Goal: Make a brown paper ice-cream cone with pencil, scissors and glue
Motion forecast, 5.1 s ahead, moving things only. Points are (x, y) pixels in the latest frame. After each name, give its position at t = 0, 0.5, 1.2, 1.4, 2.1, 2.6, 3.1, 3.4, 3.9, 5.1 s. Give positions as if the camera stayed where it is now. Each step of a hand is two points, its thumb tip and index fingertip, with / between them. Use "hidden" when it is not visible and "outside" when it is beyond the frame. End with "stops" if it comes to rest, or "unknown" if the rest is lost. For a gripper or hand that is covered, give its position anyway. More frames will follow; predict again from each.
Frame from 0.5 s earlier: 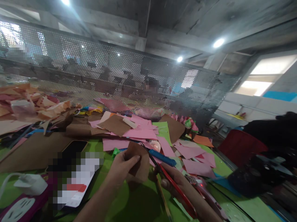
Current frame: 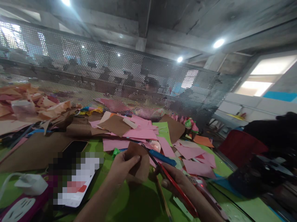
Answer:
brown paper piece: (139, 160) (139, 160) (139, 160) (139, 160) (138, 158) (138, 158) (137, 158) (132, 154) (132, 153) (144, 160)
red and yellow scissors: (160, 168) (160, 167) (160, 167) (160, 167) (159, 167) (157, 167) (159, 167) (167, 147) (160, 135) (163, 141)
right hand: (160, 180)/(157, 176) (159, 178)/(156, 174) (158, 179)/(157, 176) (157, 177)/(158, 176) (158, 175)/(157, 177) (156, 177)/(153, 176) (157, 174)/(156, 175) (165, 151)/(165, 147) (159, 137)/(159, 133) (151, 170)/(151, 171)

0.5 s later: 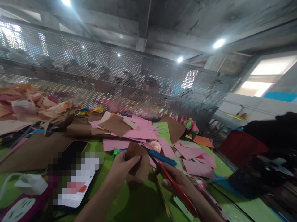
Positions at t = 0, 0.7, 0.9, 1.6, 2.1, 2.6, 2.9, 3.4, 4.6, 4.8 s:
brown paper piece: (139, 160) (139, 160) (139, 160) (138, 159) (138, 158) (137, 158) (132, 154) (132, 154) (144, 161) (148, 161)
red and yellow scissors: (160, 168) (160, 167) (160, 167) (159, 167) (157, 168) (159, 167) (167, 147) (160, 135) (163, 141) (163, 141)
right hand: (160, 179)/(157, 175) (158, 180)/(157, 177) (158, 178)/(158, 176) (158, 176)/(157, 177) (156, 177)/(154, 176) (157, 175)/(156, 175) (165, 151)/(165, 147) (160, 137)/(159, 133) (151, 171)/(151, 171) (153, 167)/(155, 170)

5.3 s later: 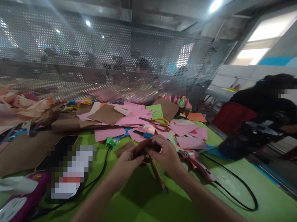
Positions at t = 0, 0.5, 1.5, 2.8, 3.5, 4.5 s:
left hand: (149, 156)/(149, 145) (145, 153)/(146, 150) (140, 154)/(144, 143) (138, 147)/(137, 154) (141, 148)/(144, 149) (138, 147)/(139, 145)
right hand: (149, 148)/(153, 150) (150, 148)/(151, 147) (146, 144)/(147, 153) (153, 138)/(150, 143) (150, 141)/(149, 145) (152, 139)/(150, 142)

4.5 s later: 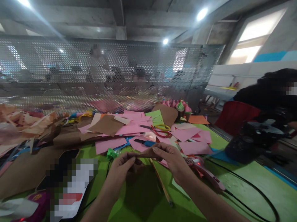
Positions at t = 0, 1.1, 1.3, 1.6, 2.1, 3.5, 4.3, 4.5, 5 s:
brown paper piece: (146, 154) (146, 156) (146, 156) (145, 156) (147, 151) (149, 154) (145, 161) (142, 159) (146, 158)
left hand: (138, 158)/(139, 156) (141, 158)/(140, 163) (141, 159)/(140, 164) (140, 159)/(140, 164) (135, 153)/(136, 160) (143, 162)/(139, 167) (141, 158)/(146, 158) (139, 157)/(144, 158) (142, 158)/(148, 158)
right hand: (151, 148)/(150, 152) (150, 149)/(148, 153) (149, 151)/(148, 155) (149, 150)/(147, 154) (153, 145)/(150, 148) (153, 146)/(152, 151) (145, 159)/(147, 162) (145, 162)/(145, 163) (147, 156)/(153, 161)

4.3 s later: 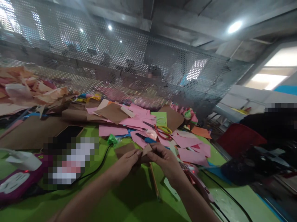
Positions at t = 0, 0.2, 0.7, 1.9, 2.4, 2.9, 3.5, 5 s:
brown paper piece: (146, 154) (143, 151) (147, 151) (152, 148) (155, 153) (153, 150) (151, 149) (153, 150)
left hand: (143, 150)/(145, 152) (141, 148)/(144, 152) (144, 150)/(148, 152) (146, 151)/(144, 162) (150, 163)/(144, 171) (146, 158)/(142, 166) (145, 154)/(145, 161) (145, 158)/(144, 167)
right hand: (147, 152)/(147, 155) (146, 154)/(146, 155) (149, 150)/(153, 156) (157, 142)/(153, 149) (157, 145)/(161, 154) (157, 144)/(158, 150) (155, 146)/(154, 150) (159, 146)/(159, 151)

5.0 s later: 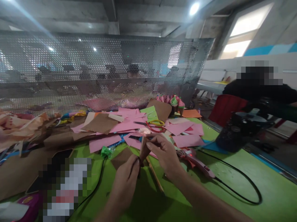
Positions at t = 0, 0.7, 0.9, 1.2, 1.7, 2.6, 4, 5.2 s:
left hand: (139, 159)/(141, 168) (138, 158)/(140, 165) (138, 158)/(139, 165) (137, 156)/(136, 166) (134, 154)/(136, 162) (136, 155)/(137, 164) (133, 153)/(133, 156) (134, 154)/(136, 155)
right hand: (149, 143)/(150, 147) (149, 144)/(151, 148) (148, 143)/(152, 147) (148, 142)/(152, 145) (151, 139)/(153, 142) (149, 140)/(151, 144) (167, 128)/(168, 130) (148, 139)/(147, 144)

